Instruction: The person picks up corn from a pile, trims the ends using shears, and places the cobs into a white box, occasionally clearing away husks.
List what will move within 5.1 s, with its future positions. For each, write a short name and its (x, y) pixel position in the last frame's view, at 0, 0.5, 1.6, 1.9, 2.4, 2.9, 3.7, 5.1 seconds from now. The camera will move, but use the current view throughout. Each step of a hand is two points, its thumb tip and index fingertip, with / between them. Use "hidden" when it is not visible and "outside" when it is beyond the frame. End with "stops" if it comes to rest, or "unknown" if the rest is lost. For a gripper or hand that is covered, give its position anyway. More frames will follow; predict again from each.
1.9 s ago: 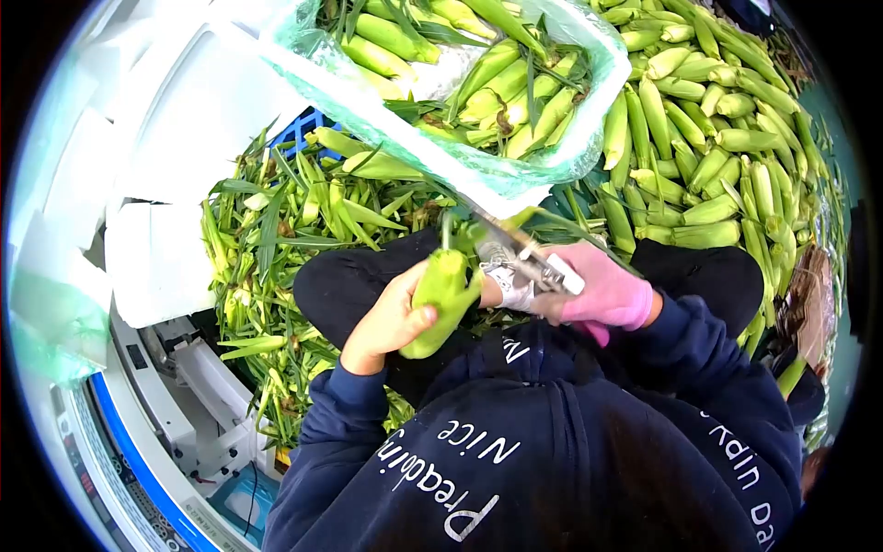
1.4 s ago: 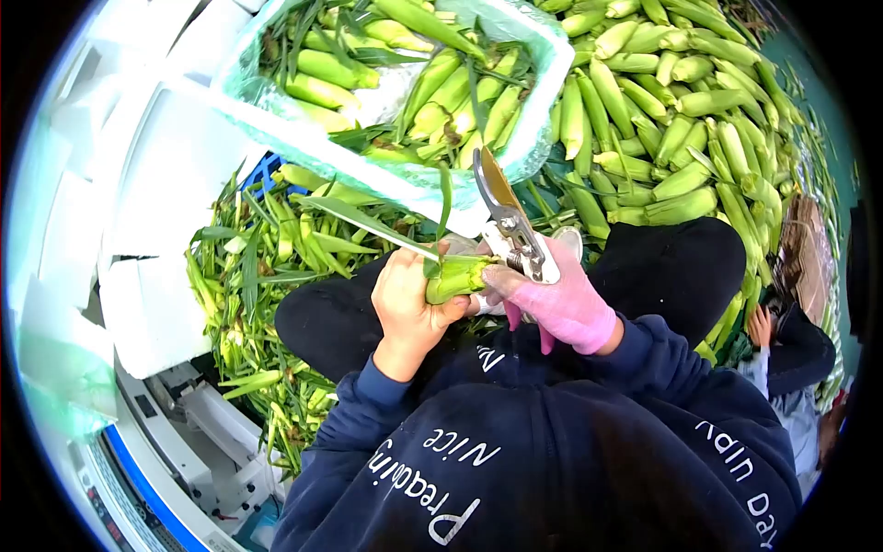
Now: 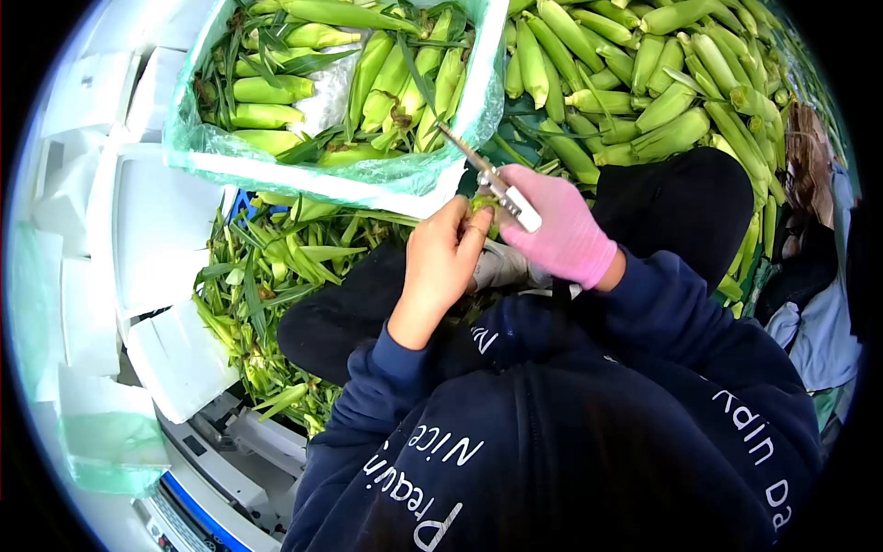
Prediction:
pruning shears with pink handles: (505, 196) (574, 159) (577, 184) (543, 191) (477, 253) (420, 303) (419, 258) (435, 246)
green ear of corn: (483, 210) (514, 238) hidden hidden hidden hidden hidden hidden
green ear of corn: hidden hidden (180, 92) (307, 203) (380, 298) (355, 345) (351, 324) (397, 241)
left hand: (486, 213)/(466, 232) (462, 190)/(485, 208) (159, 114)/(139, 96) (265, 181)/(274, 168) (346, 321)/(428, 271) (311, 339)/(381, 347) (319, 350)/(388, 314) (366, 236)/(362, 236)
right hand: (498, 222)/(496, 191) (567, 179)/(536, 176) (560, 219)/(548, 195) (533, 233)/(518, 201) (492, 286)/(444, 224) (436, 326)/(417, 296) (428, 294)/(390, 228) (409, 293)/(415, 225)

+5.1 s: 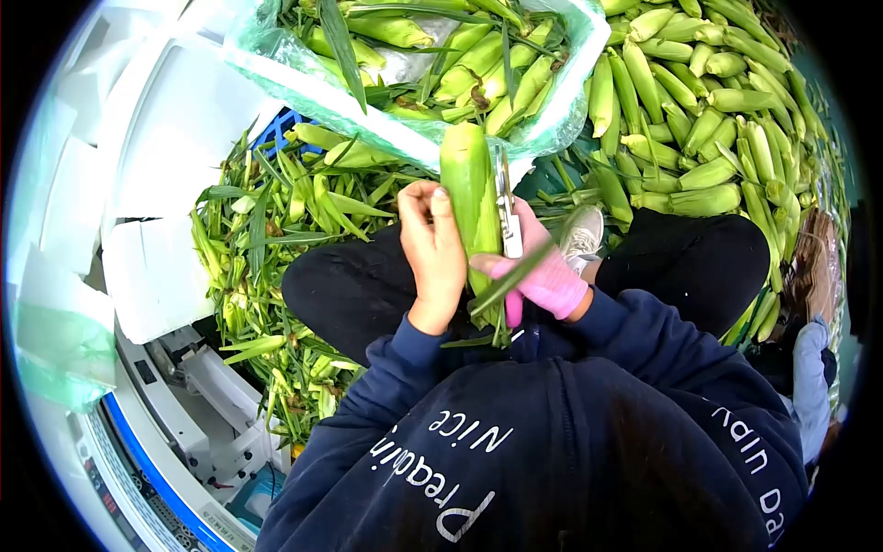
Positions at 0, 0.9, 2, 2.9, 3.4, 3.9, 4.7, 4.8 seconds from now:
pruning shears with pink handles: (509, 224) (541, 238) (499, 297) (476, 302) (543, 231) (640, 212) (733, 176) (731, 172)
green ear of corn: (472, 207) (511, 246) (427, 313) (420, 358) (460, 279) (551, 254) hidden hidden
green ear of corn: (494, 7) (494, 7) (494, 7) (494, 7) (494, 7) (494, 7) (494, 7) outside
left hand: (444, 191)/(433, 191) (493, 251)/(462, 186) (397, 306)/(470, 327) (399, 327)/(461, 372) (484, 306)/(461, 245) (554, 301)/(528, 205) outside outside
right hand: (472, 261)/(489, 199) (506, 219)/(475, 222) (515, 343)/(461, 299) (500, 343)/(471, 321) (512, 263)/(505, 259) (615, 247)/(594, 221) (716, 180)/(715, 156) (713, 175)/(709, 158)

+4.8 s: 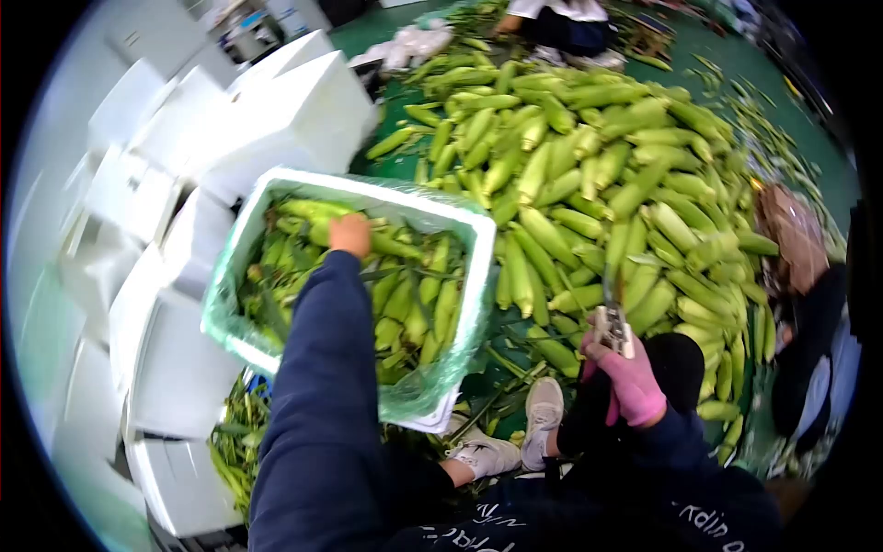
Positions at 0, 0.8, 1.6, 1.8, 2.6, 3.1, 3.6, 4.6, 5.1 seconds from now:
pruning shears with pink handles: (613, 328) (513, 435) (439, 508) (433, 516) (406, 490) (392, 522) (418, 494) (449, 469) (465, 474)
green ear of corn: (352, 235) (424, 458) (391, 529) (415, 537) (344, 481) (339, 540) (366, 522) (428, 487) (434, 488)
left hand: (365, 232)/(363, 229) (415, 433)/(446, 422) (370, 551)/(407, 520) outside/(433, 537) (305, 503)/(313, 476) (303, 529)/(336, 496) (351, 516)/(363, 497) (439, 506)/(416, 467) (410, 511)/(431, 465)
right hand: (589, 349)/(589, 327) (507, 471)/(502, 427) (448, 536)/(440, 525) (446, 541)/(440, 530) (401, 501)/(399, 475) outside/(378, 532) (422, 512)/(417, 504) (439, 496)/(429, 482) (445, 500)/(433, 477)

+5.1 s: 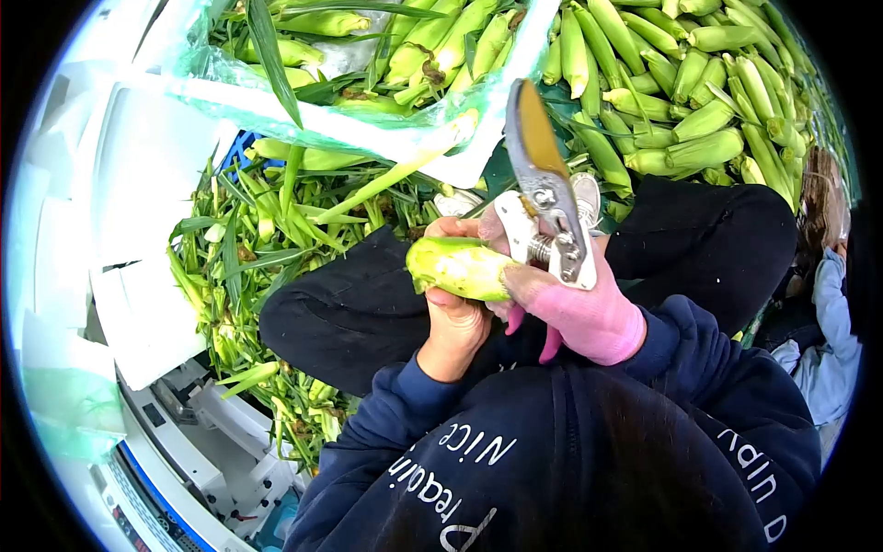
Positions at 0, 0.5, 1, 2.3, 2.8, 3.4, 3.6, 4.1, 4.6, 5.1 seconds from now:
pruning shears with pink handles: (549, 228) (651, 232) hidden (465, 253) (394, 291) (345, 134) (418, 264) (470, 310) (511, 268) (608, 220)
green ear of corn: (462, 268) (539, 254) hidden hidden hidden hidden hidden hidden hidden hidden
green ear of corn: hidden hidden hidden (376, 298) (295, 275) (278, 407) (266, 379) (391, 333) (410, 330) (520, 268)
left hand: (433, 300)/(464, 224) (521, 284)/(504, 187) outside (333, 336)/(410, 302) (245, 353)/(255, 288) (244, 412)/(281, 363) (235, 387)/(248, 330) (405, 358)/(421, 306) (441, 355)/(415, 293) (528, 345)/(464, 188)
right hand: (507, 277)/(484, 231) (593, 277)/(581, 236) unknown

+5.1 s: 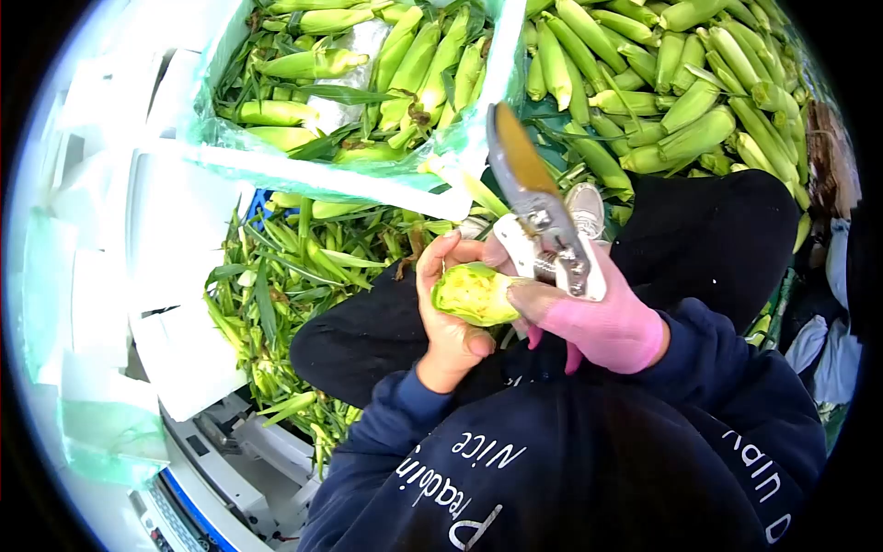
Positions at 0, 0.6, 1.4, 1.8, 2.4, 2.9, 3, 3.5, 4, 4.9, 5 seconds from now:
pruning shears with pink handles: (548, 241) (818, 107) (723, 101) (575, 215) (437, 280) (338, 257) (372, 271) (407, 306) (383, 322) (452, 272) (476, 263)
green ear of corn: (477, 294) (767, 45) hidden hidden hidden hidden hidden hidden hidden hidden hidden
green ear of corn: hidden hidden (391, 49) (380, 218) (358, 313) (286, 356) (274, 361) (300, 311) (306, 324) (389, 311) (402, 302)
left hand: (487, 358)/(436, 228) (402, 63)/(396, 63) (403, 51)/(363, 30) (368, 221)/(376, 149) (394, 345)/(329, 264) (247, 374)/(260, 334) (243, 378)/(257, 345) (273, 355)/(279, 316) (285, 373)/(292, 334) (347, 323)/(380, 283) (357, 313)/(396, 273)
right hand: (515, 290)/(488, 241) (806, 88)/(784, 71) (715, 129)/(687, 92) (577, 296)/(542, 186) (453, 319)/(433, 291) (333, 307)/(312, 263) (362, 286)/(358, 248) (399, 353)/(394, 296) (377, 363)/(379, 347) (423, 318)/(417, 293) (446, 305)/(436, 281)

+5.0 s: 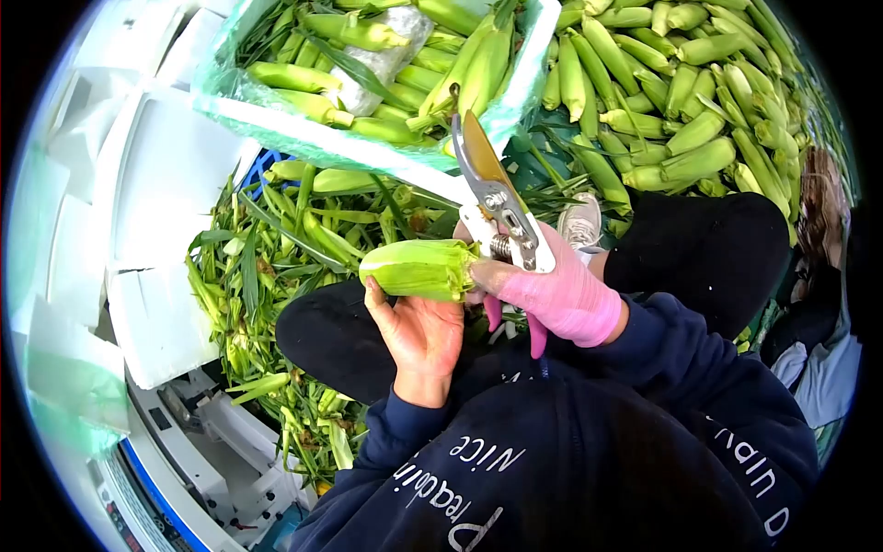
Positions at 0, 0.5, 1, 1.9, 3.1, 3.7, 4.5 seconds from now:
pruning shears with pink handles: (508, 230) (580, 220) (722, 151) (571, 193) (457, 275) (483, 255) (812, 134)
green ear of corn: (418, 269) (516, 238) (660, 152) hidden hidden hidden hidden
green ear of corn: (484, 72) (484, 72) (484, 72) (427, 170) (278, 313) (444, 291) (757, 101)
left hand: (363, 280)/(408, 244) (493, 229)/(489, 252) (544, 130)/(547, 160) (407, 111)/(450, 125) (214, 358)/(221, 293) (468, 314)/(421, 254) (355, 208)/(339, 158)
right hand: (475, 269)/(463, 246) (547, 245)/(535, 221) (704, 164)/(689, 137) (549, 239)/(537, 183) (455, 313)/(451, 292) (458, 306)/(448, 275) (798, 137)/(778, 133)

